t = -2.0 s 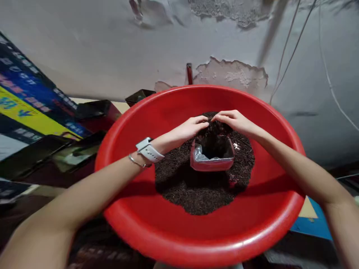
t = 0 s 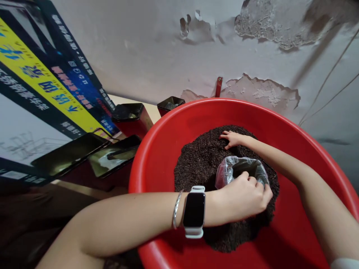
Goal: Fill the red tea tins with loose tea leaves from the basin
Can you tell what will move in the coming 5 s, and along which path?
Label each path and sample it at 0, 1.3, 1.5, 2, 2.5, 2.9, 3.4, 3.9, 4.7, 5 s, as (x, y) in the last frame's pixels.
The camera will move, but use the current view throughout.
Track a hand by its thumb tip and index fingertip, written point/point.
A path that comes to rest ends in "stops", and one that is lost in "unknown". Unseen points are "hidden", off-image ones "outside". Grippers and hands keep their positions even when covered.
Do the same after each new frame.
left hand: (260, 196)/(264, 187) (222, 139)/(218, 138) (224, 140)/(221, 139) (226, 142)/(223, 143) (233, 160)/(230, 153) (240, 156)/(236, 151) outside unknown
right hand: (225, 149)/(219, 139) (245, 169)/(240, 160) (248, 153)/(244, 157) (238, 182)/(228, 176) (255, 149)/(254, 153) (254, 149)/(253, 146) (246, 143)/(252, 137) (240, 156)/(243, 142) (243, 148)/(241, 143) (237, 160)/(236, 155)

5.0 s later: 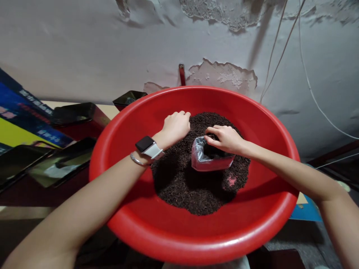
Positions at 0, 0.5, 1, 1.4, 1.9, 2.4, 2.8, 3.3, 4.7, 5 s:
left hand: (187, 121)/(189, 119) (191, 134)/(183, 128) (203, 138)/(195, 126) (198, 132)/(196, 127) (221, 137)/(222, 132) (221, 148)/(225, 144) (226, 154)/(221, 156) (226, 159)/(219, 160) (211, 132)/(211, 134) (202, 130)/(200, 130)
right hand: (204, 138)/(205, 136) (204, 135)/(206, 134) (216, 119)/(217, 122) (217, 119)/(219, 122) (227, 112)/(231, 119) (227, 120)/(230, 122) (213, 131)/(213, 125) (197, 123)/(200, 114) (220, 118)/(219, 123) (195, 141)/(206, 141)

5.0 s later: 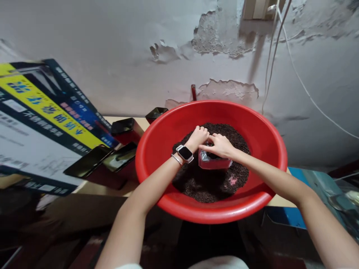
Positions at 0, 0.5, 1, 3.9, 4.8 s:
left hand: (206, 137)/(206, 137) (210, 140)/(209, 138) (209, 136)/(210, 133) (210, 146)/(213, 144) (203, 146)/(213, 144)
right hand: (198, 145)/(208, 145) (194, 150)/(203, 147) (212, 133)/(217, 138) unknown

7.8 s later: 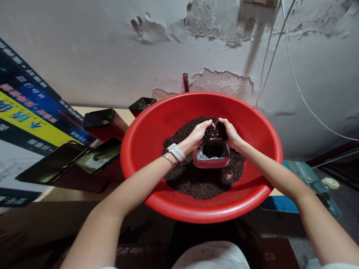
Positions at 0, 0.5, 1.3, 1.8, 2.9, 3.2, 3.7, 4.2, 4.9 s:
left hand: (212, 120)/(214, 127) (211, 114)/(216, 122) (195, 134)/(188, 129) (218, 140)/(219, 125) (200, 127)/(198, 123) (217, 133)/(215, 130) (218, 138)/(219, 130) (215, 147)/(216, 141) (217, 147)/(218, 141)
right hand: (218, 118)/(218, 125) (221, 117)/(214, 121) (224, 120)/(222, 128) (223, 122)/(224, 126) (223, 125)/(224, 130) (225, 125)/(226, 130) (225, 130)/(225, 130) (217, 141)/(216, 123) (215, 138)/(215, 130)

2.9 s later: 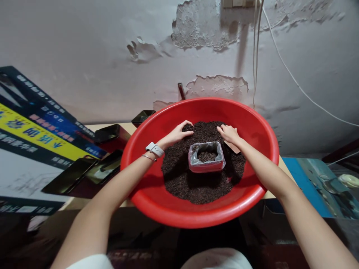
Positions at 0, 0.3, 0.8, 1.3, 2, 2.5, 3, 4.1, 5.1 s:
left hand: (193, 132)/(192, 128) (207, 137)/(206, 134) (210, 141)/(213, 133) (211, 150)/(212, 144) (212, 150)/(213, 144) (191, 129)/(196, 133) (192, 128)/(197, 132) (207, 142)/(209, 143) (204, 141)/(203, 149)
right hand: (217, 127)/(220, 132) (220, 127)/(223, 132) (221, 133)/(222, 132) (216, 144)/(213, 126) (214, 140)/(213, 133) (202, 128)/(201, 124) (201, 126)/(203, 129) (202, 144)/(209, 133) (197, 122)/(199, 119)

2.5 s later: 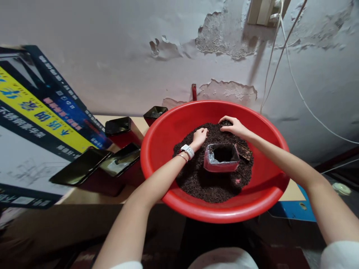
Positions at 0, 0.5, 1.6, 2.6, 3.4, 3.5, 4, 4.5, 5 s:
left hand: (206, 130)/(209, 133) (207, 129)/(211, 133) (221, 143)/(220, 145) (217, 142)/(214, 150) (210, 128)/(212, 132) (210, 129)/(211, 134) (209, 126)/(212, 131) (210, 127)/(212, 132) (212, 137)/(212, 144)
right hand: (221, 130)/(219, 126) (225, 127)/(224, 130) (210, 145)/(216, 135) (216, 123)/(216, 121) (222, 137)/(222, 132) (223, 135)/(223, 132) (221, 138)/(218, 137) (222, 156)/(216, 155) (222, 141)/(221, 143)

